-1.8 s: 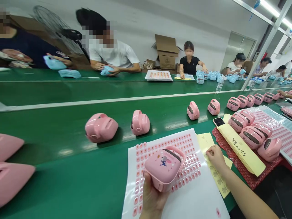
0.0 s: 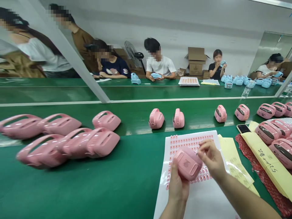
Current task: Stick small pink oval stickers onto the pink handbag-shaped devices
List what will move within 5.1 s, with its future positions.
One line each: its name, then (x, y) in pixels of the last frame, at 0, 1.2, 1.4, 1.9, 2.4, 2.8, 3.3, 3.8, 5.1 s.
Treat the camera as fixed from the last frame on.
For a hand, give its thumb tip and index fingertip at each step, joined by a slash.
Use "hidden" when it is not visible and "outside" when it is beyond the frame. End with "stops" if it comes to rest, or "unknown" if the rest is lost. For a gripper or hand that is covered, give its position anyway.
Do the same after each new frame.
pink handbag-shaped device: (188, 164) (163, 159) (163, 159) (163, 160) (166, 162) (150, 178) (161, 177) (178, 183) (183, 188)
left hand: (176, 157)/(179, 150) (145, 163)/(158, 147) (146, 164)/(159, 149) (148, 163)/(163, 147) (150, 167)/(166, 150) (124, 193)/(136, 168) (163, 192)/(143, 168) (179, 203)/(169, 171) outside/(178, 172)
right hand: (196, 152)/(195, 152) (175, 151)/(184, 141) (176, 153)/(182, 142) (179, 161)/(171, 151) (169, 159)/(180, 132) (177, 139)/(175, 127) (172, 138)/(176, 121) (178, 174)/(168, 144) (184, 163)/(178, 146)

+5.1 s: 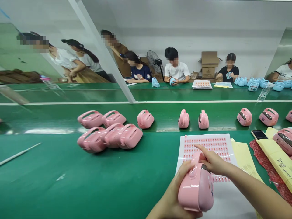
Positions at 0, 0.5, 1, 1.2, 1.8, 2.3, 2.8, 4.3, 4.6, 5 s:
pink handbag-shaped device: (196, 186) (200, 166) (213, 150) (224, 118) (235, 116) stops
pink handbag-shaped device: (203, 120) (203, 120) (203, 120) (203, 120) (203, 120) (202, 132) hidden (198, 148) (200, 153) (202, 154)
left hand: (198, 218)/(193, 168) (190, 174)/(189, 152) (193, 152)/(199, 147) (203, 152)/(208, 156) (207, 156)/(209, 162) (197, 151)/(199, 144) unknown
right hand: (197, 161)/(191, 145) (202, 153)/(198, 150) (222, 134)/(225, 125) (233, 116)/(237, 107) (214, 111)/(220, 104) (213, 130)/(214, 124) (252, 156)/(251, 159) (251, 161)/(250, 165) stops

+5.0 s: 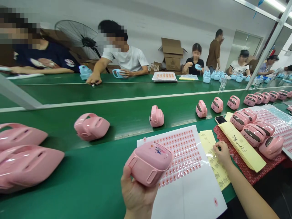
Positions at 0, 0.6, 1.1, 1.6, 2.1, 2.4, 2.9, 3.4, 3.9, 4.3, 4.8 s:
pink handbag-shaped device: (150, 163) (154, 163) (163, 161) (164, 163) (162, 162) (160, 170) (123, 198) (119, 177) (126, 175) (121, 177) (120, 180)
left hand: (128, 162)/(141, 149) (133, 162)/(142, 149) (155, 155)/(155, 152) (156, 157)/(156, 153) (155, 155)/(158, 152) (146, 173)/(151, 157) (93, 212)/(114, 184) (107, 184)/(128, 160) (116, 180)/(141, 158) (119, 180)/(143, 157) (116, 181)/(137, 157)
right hand: (214, 146)/(215, 150) (213, 148)/(213, 151) (209, 142)/(208, 146) (172, 155)/(174, 157) (172, 159)/(171, 161) (176, 140)/(175, 133) (146, 141)/(138, 134) (136, 166)/(149, 148) (141, 163)/(148, 147) (142, 172)/(128, 166) (149, 173)/(134, 166)

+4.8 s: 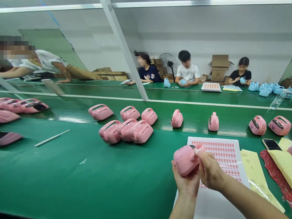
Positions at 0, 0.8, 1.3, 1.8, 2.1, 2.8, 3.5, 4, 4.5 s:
pink handbag-shaped device: (187, 159) (166, 170) (153, 180) (157, 173) stops
white sheet of pink oval stickers: (218, 182) (218, 182) (218, 182) (212, 178) (215, 175) (219, 175) (223, 179) stops
left hand: (177, 158)/(189, 147) (153, 176)/(164, 158) (160, 184)/(149, 170) (191, 172)/(186, 162) (205, 145)/(199, 137) (197, 142)/(194, 143) (198, 143)/(196, 148) (204, 150)/(198, 136) (201, 148)/(194, 136)
right hand: (201, 165)/(198, 154) (185, 151)/(185, 141) (162, 170)/(153, 149) (231, 141)/(234, 133) (233, 144)/(238, 137) (241, 142)/(244, 132) (213, 157)/(214, 130) (214, 158)/(211, 133) (214, 153)/(212, 135)

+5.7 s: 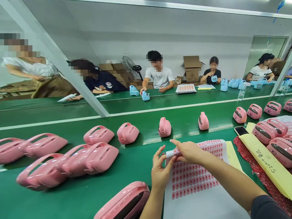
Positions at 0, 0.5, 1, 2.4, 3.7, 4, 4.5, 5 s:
pink handbag-shaped device: (124, 203) (124, 203) (124, 203) (124, 203) (124, 203) (123, 214) (164, 181) (175, 179)
white sheet of pink oval stickers: (198, 184) (202, 185) (200, 186) (203, 179) (207, 188) stops
left hand: (175, 156)/(173, 155) (172, 157)/(165, 152) (174, 155)/(170, 155) unknown
right hand: (174, 162)/(170, 141) (183, 159)/(178, 142) (194, 154)/(188, 134) (199, 148)/(195, 140) (208, 139)/(207, 131) (172, 169)/(166, 152) (171, 168)/(171, 158) (204, 142)/(199, 136)

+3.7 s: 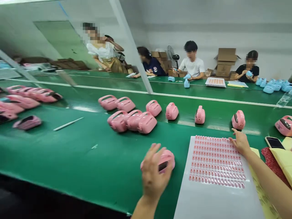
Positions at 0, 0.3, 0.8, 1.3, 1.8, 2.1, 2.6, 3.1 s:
pink handbag-shaped device: (161, 162) (158, 168) (188, 157) (197, 160) (206, 166) (209, 170) (212, 174) (214, 176)
left hand: (171, 157)/(166, 148) (160, 164)/(158, 156) (179, 177)/(190, 148) (184, 154)/(192, 147) (206, 190)/(199, 151) (208, 193)/(204, 156) (211, 197)/(205, 157) (213, 198)/(205, 161)
right hand: (230, 137)/(230, 129) (195, 151)/(193, 134) (193, 149)/(193, 141) (226, 138)/(221, 131) (210, 157)/(209, 139) (214, 164)/(206, 143) (217, 165)/(208, 145) (208, 176)/(215, 138)

